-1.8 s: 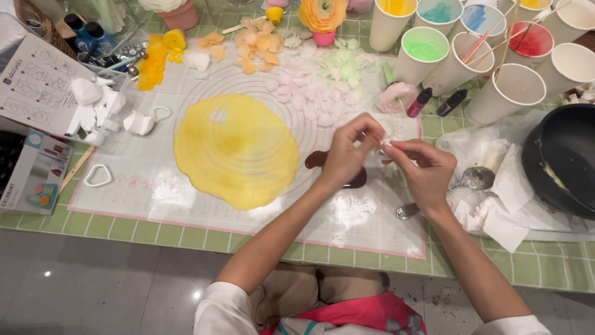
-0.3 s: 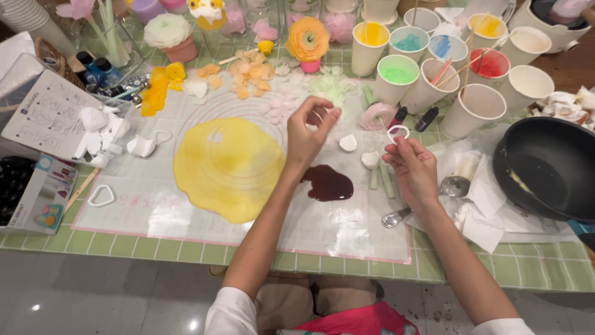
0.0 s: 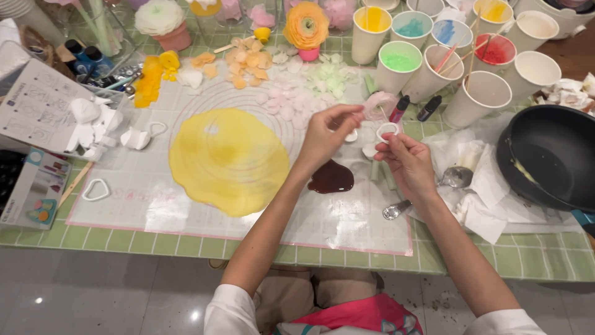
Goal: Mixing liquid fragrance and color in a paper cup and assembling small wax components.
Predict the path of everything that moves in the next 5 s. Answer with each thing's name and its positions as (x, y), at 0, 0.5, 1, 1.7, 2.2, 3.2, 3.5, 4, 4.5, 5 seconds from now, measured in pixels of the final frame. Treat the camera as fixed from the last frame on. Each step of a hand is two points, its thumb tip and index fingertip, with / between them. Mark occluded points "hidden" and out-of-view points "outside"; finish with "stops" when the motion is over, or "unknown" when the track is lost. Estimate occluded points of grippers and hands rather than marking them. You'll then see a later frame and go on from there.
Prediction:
white ring-shaped petal cutter: (388, 132) (372, 134) (373, 137) (375, 129) (378, 137) (369, 151) (359, 157) stops
left hand: (358, 119)/(362, 109) (366, 135)/(370, 129) (369, 139)/(372, 135) (376, 139)/(377, 132) (374, 146)/(374, 144) (348, 140)/(350, 133) (359, 128)/(357, 128) (319, 123)/(326, 118) (333, 128)/(333, 124) (319, 111)/(320, 106)
right hand: (395, 140)/(385, 138) (386, 141)/(375, 130) (383, 147)/(376, 132) (386, 143)/(382, 129) (387, 142)/(377, 134) (374, 152)/(367, 141) (359, 164)/(356, 152) (361, 160)/(356, 150) (358, 156)/(355, 143) (363, 152)/(360, 144)

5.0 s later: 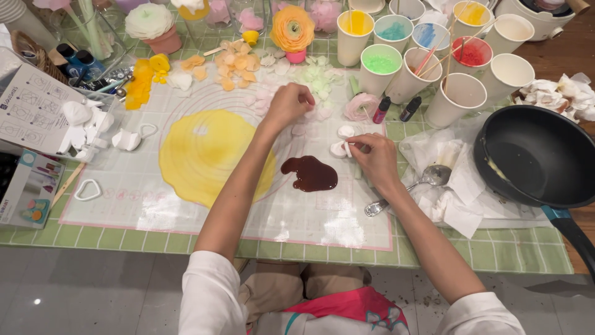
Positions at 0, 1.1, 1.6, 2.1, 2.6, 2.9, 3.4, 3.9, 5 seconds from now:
pale pink wax petals: (267, 99) (267, 99) (290, 86) (299, 68) (297, 36) (315, 73) (317, 75) (318, 57) (308, 37)
left hand: (310, 108)/(310, 103) (248, 96)/(247, 87) (265, 98)/(265, 90) (273, 80)/(275, 78) (269, 67)/(268, 62) (294, 112)/(279, 94) (295, 116)/(294, 92) (280, 92)/(280, 85) (260, 68)/(267, 65)

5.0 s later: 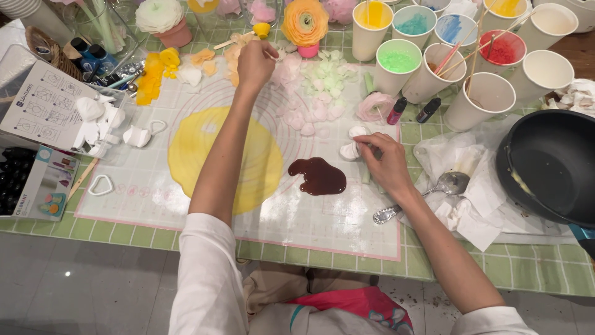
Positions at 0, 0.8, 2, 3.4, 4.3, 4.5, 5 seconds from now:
pale pink wax petals: (281, 56) (299, 109) (294, 91) (298, 101) (293, 74) (290, 65) (317, 102)
left hand: (270, 60)/(277, 56) (300, 126)/(296, 96) (292, 88)/(294, 85) (306, 118)/(289, 97) (295, 87)/(293, 73) (287, 75)/(287, 56) (320, 113)/(310, 98)

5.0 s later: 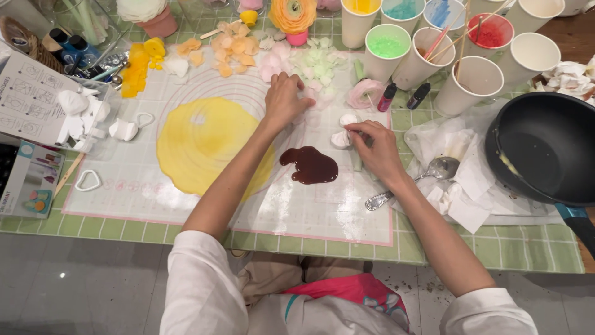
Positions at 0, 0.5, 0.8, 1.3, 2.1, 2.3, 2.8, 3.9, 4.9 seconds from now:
pale pink wax petals: (308, 93) (294, 80) (288, 74) (304, 83) (297, 84) (307, 76) (280, 95) (278, 63) (271, 65)
left hand: (311, 104)/(300, 89) (291, 86)/(292, 77) (286, 80)/(286, 68) (305, 74)/(306, 75) (294, 82)/(297, 79) (304, 79)/(307, 72) (276, 97)/(280, 92) (277, 67)/(275, 62) (322, 77)/(322, 73)

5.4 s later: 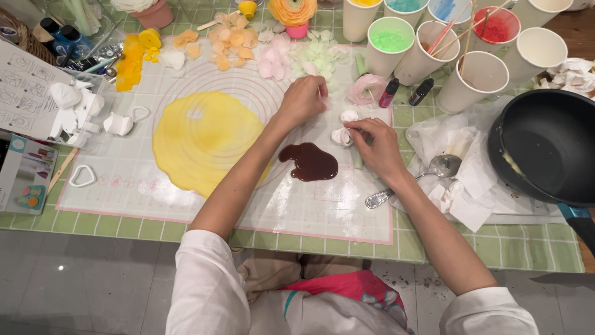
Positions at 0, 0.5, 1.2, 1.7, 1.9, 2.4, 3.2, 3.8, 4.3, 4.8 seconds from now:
pale pink wax petals: (323, 96) (304, 67) (298, 109) (280, 77) (273, 60) (271, 52) stops
pale green wax petals: (317, 56) (317, 56) (317, 56) (317, 56) (317, 56) (317, 56) (317, 56) (317, 56) (345, 51) (337, 55)
left hand: (320, 106)/(321, 96) (301, 72)/(305, 65) (294, 116)/(296, 103) (277, 76)/(279, 73) (265, 66)/(268, 56) (258, 58)/(257, 41) (301, 73)/(300, 62) (316, 86)/(321, 77) (341, 48)/(341, 38) (325, 104)/(343, 72)

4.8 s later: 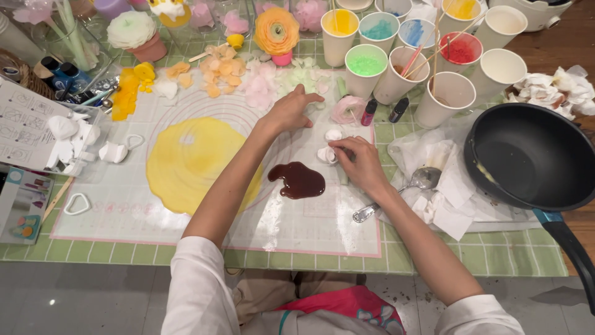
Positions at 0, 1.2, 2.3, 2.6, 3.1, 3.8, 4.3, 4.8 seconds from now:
white ring-shaped petal cutter: (332, 152) (332, 150) (329, 136) (336, 131) (341, 135) (334, 133) (335, 135) (335, 144)
pale green wax petals: (311, 85) (311, 74) (292, 85) stops
left hand: (308, 128)/(323, 98) (304, 73)/(305, 61) (159, 166)/(139, 149) (175, 173)/(134, 146) (175, 176)/(132, 151) (136, 169)/(94, 157) (161, 167)/(110, 152) (165, 170)/(115, 153)
right hand: (336, 151)/(331, 143) (336, 149)/(330, 141) (333, 137)/(329, 131) (338, 135)/(335, 125) (344, 142)/(342, 131) (336, 137)/(333, 129) (336, 141)/(336, 131) (333, 151)/(335, 136)

